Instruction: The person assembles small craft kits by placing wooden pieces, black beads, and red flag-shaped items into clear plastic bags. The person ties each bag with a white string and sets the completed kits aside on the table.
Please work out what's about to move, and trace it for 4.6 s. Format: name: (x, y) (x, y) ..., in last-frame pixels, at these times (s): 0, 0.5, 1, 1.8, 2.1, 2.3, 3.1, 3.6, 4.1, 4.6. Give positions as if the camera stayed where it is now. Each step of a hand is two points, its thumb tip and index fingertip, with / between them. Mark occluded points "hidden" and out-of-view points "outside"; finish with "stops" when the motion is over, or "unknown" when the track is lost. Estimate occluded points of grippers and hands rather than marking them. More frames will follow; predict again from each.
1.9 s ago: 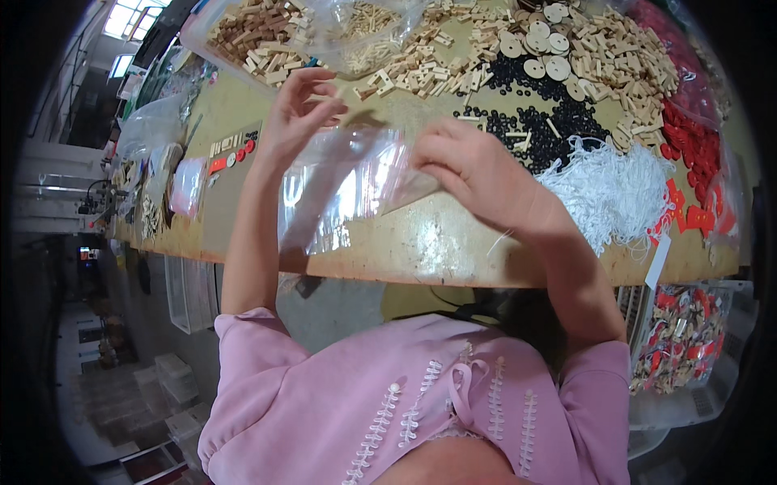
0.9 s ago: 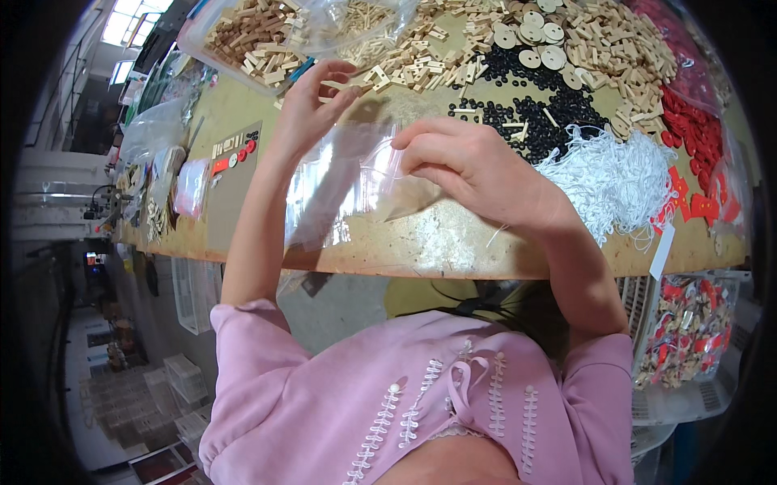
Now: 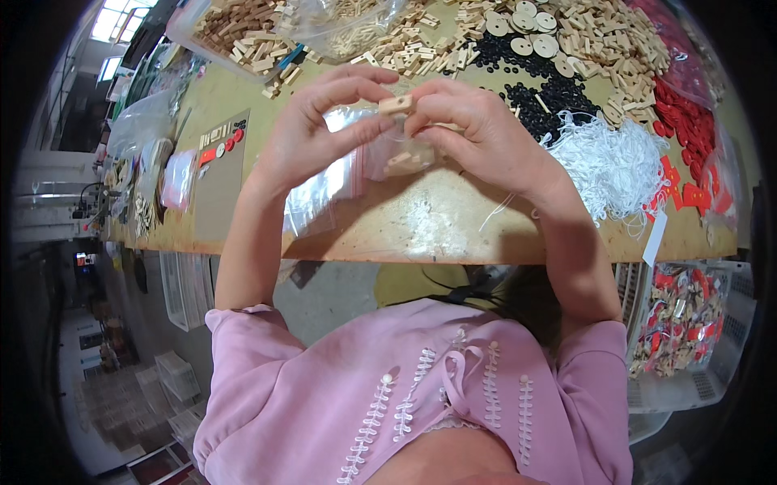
small clear zip bag: (408, 148) (391, 186) (393, 184) (396, 187) (424, 170) (416, 149) (426, 182) (511, 222) (524, 192) (511, 236)
bunch of small wooden pieces: hidden hidden hidden hidden (394, 47) (400, 82) hidden hidden hidden hidden
round wooden disc: hidden hidden hidden hidden hidden hidden hidden hidden (525, 188) (511, 235)
left hand: (382, 112)/(384, 98) (423, 72)/(415, 67) (414, 77)/(405, 71) (436, 85)/(424, 79) (403, 62)/(398, 63) (403, 94)/(396, 92) (432, 60)/(433, 56) (516, 40)/(514, 35) (526, 127)/(529, 115) (523, 97)/(537, 93)
right hand: (423, 134)/(416, 132) (408, 174)/(401, 169) (406, 170)/(398, 166) (406, 171)/(397, 168) (424, 136)/(421, 131) (435, 129)/(432, 122) (422, 157)/(416, 147) (540, 240)/(537, 229) (556, 207)/(552, 196) (548, 243)/(544, 236)

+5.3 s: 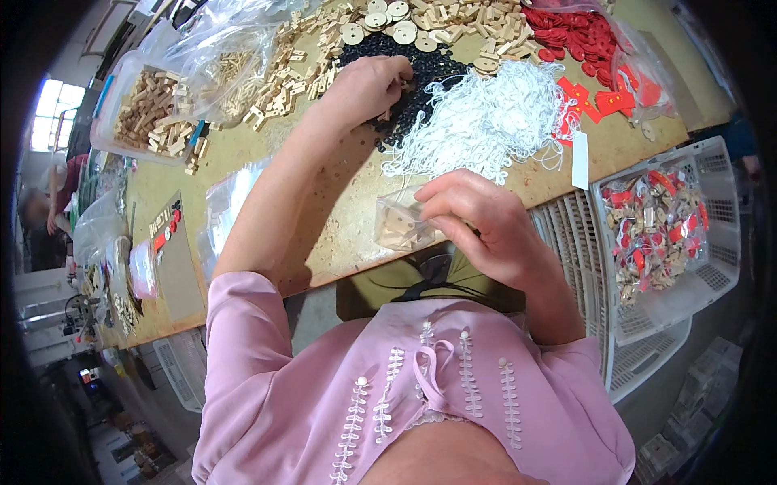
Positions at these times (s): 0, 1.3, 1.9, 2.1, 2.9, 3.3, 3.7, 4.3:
small clear zip bag: (404, 222) (396, 232) (385, 238) (384, 238) (380, 233) (388, 149) (384, 148) (414, 148)
round wooden disc: (399, 222) (390, 231) (385, 236) (384, 236) (380, 232) (386, 215) (391, 197) (400, 171)
handful of black beads: hidden hidden (393, 87) (395, 87) (380, 82) (344, 97) (357, 130) (421, 175)
left hand: (396, 86)/(404, 75) (394, 57)/(412, 63) (365, 69)/(410, 59) (375, 75)/(410, 59) (362, 68)/(390, 50) (296, 71)/(344, 51) (294, 95)/(376, 79) (325, 89)/(369, 79)
right hand: (440, 220)/(430, 213) (434, 232)/(427, 228) (428, 233)/(420, 227) (424, 232)/(416, 227) (422, 224)/(414, 219) (416, 179)/(407, 161) (395, 182)/(390, 166) (439, 114)/(433, 108)

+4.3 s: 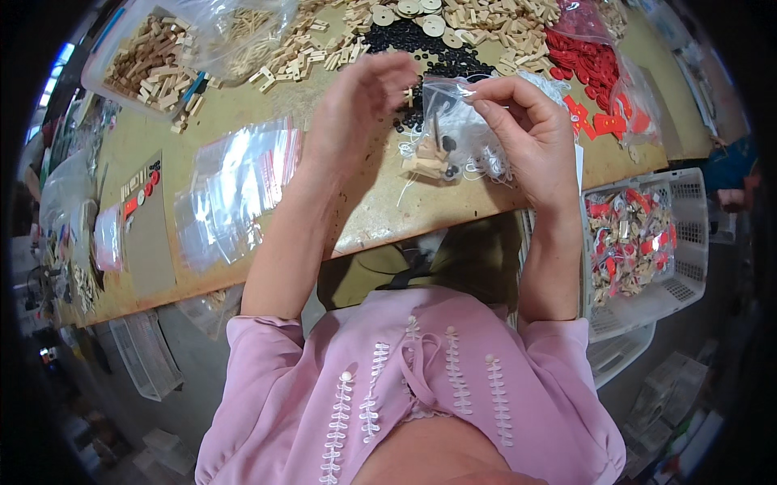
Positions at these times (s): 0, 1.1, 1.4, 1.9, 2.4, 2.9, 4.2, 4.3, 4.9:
small clear zip bag: (447, 131) (496, 165) (504, 164) (503, 165) (505, 160) (504, 157) (490, 161) (491, 161) (497, 160)
round wooden disc: (429, 150) (491, 159) (497, 162) (495, 162) (497, 159) (492, 159) (483, 164) (483, 164) (490, 164)
handful of black beads: (449, 158) (496, 184) (507, 185) (504, 187) (508, 182) (500, 184) hidden hidden hidden
left hand: (371, 57)/(410, 59) (462, 44)/(469, 30) (472, 41)/(468, 29) (504, 59)/(490, 52) (497, 60)/(484, 52) (490, 59)/(487, 51) (482, 55)/(475, 46) (483, 55)/(476, 46) (481, 60)/(481, 52)
right hand: (477, 104)/(472, 99) (523, 173)/(523, 167) (525, 175)/(527, 167) (526, 176)/(528, 168) (526, 171)/(528, 164) (522, 170)/(526, 164) (510, 189)/(510, 180) stops

